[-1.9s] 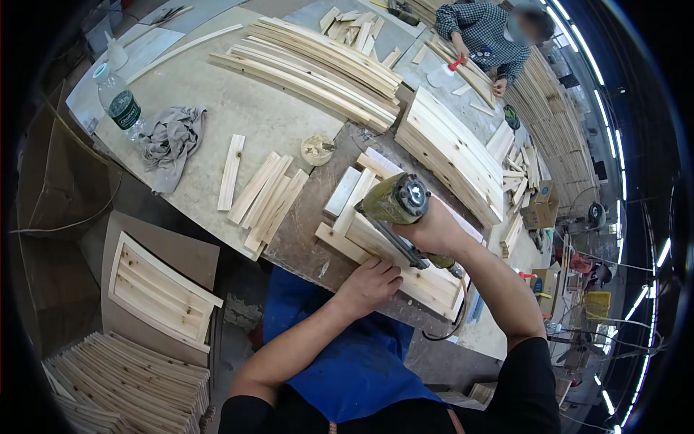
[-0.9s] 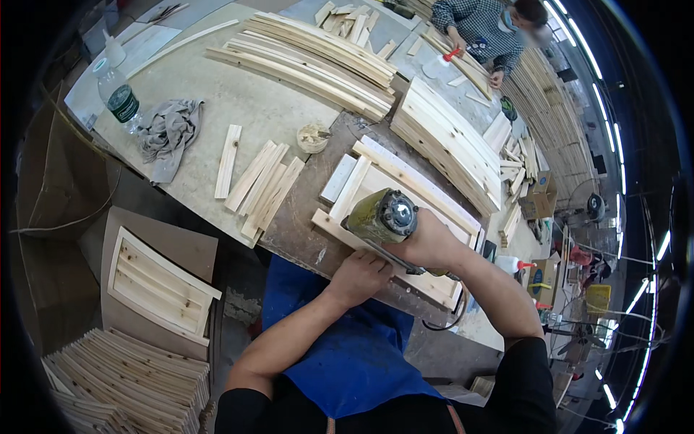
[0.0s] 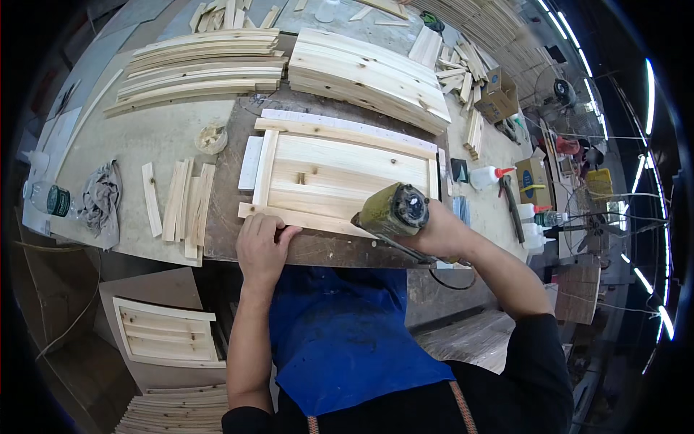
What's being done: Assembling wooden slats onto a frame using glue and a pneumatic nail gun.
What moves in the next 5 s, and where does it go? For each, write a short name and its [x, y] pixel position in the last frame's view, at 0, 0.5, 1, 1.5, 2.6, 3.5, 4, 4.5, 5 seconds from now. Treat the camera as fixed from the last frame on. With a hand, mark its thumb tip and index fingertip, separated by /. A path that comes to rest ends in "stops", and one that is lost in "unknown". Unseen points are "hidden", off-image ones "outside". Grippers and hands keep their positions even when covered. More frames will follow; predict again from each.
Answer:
olive-green pneumatic nail gun: [397, 219] [425, 231] [478, 229] [491, 223] [496, 231] stops
wooden panel with slat frame: [340, 179] [346, 182] [355, 183] [366, 183] [78, 379] hidden hidden hidden hidden
left hand: [297, 228]/[279, 229] [288, 227]/[274, 230] [327, 241]/[329, 221] [332, 234]/[342, 210] unknown
right hand: [395, 238]/[389, 220] [421, 247]/[417, 231] [468, 240]/[471, 227] [482, 231]/[496, 222] [394, 249]/[396, 229] [377, 247]/[382, 234] [379, 248]/[383, 237] [376, 248]/[380, 237] [366, 255]/[368, 244]

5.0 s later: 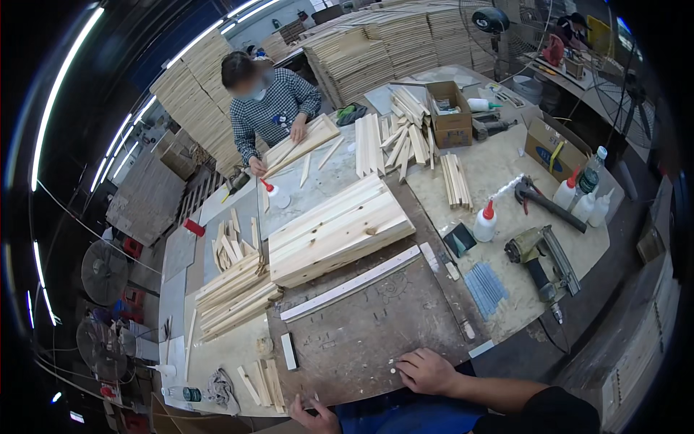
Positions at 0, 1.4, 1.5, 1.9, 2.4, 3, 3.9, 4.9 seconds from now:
left hand: [315, 400]/[298, 393] [323, 367]/[319, 362] [324, 367]/[321, 362] [327, 370]/[324, 365] [329, 371]/[328, 366] [324, 372]/[322, 369] stops
right hand: [404, 375]/[401, 366] [412, 365]/[410, 362] [415, 363]/[413, 360] [426, 266]/[425, 244] [409, 236]/[417, 209] [400, 248]/[408, 221] [388, 253]/[402, 223] [391, 252]/[403, 221]

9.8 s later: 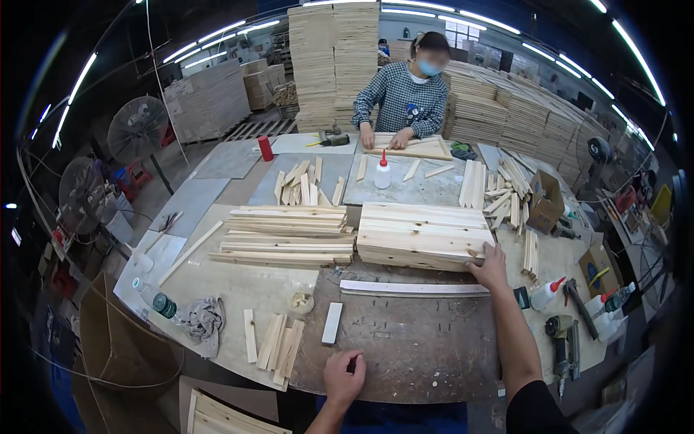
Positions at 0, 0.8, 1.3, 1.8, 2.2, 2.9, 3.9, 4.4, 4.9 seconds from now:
flat knotty pine board: [423, 231] [424, 232] [427, 290] [427, 342] [433, 339] [406, 330] stops
left hand: [360, 356]/[359, 352] [364, 356]/[364, 352] [351, 358]/[347, 349] [340, 379]/[327, 361] [342, 382]/[336, 365] [360, 368]/[346, 354] [374, 369]/[359, 355] stops
right hand: [472, 264]/[489, 240] [481, 264]/[482, 249] [501, 328]/[500, 317] [468, 393]/[475, 376] [465, 390]/[472, 375] [468, 376]/[471, 362] [463, 372]/[472, 353] unknown

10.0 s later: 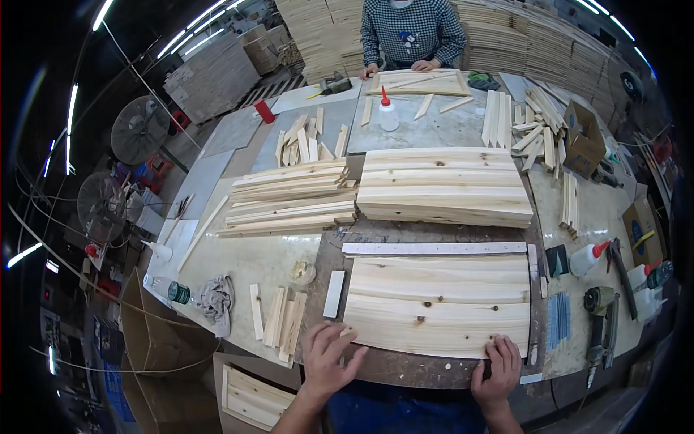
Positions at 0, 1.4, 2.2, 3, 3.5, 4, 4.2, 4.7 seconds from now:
pair of long wooden slats: hidden [327, 295] [397, 388] [409, 367] [432, 370] stops
left hand: [360, 345]/[350, 332] [380, 312]/[402, 295] [454, 406]/[459, 391] [412, 380]/[417, 363] [405, 376]/[412, 361] [403, 381]/[411, 364] [407, 383]/[415, 367] [299, 319]/[289, 305]
right hand: [483, 364]/[491, 347] [483, 374]/[494, 354] [476, 421]/[482, 400] [491, 383]/[496, 366] [522, 375]/[538, 356] [518, 371]/[528, 355] [522, 372]/[530, 357] [540, 355]/[542, 342]

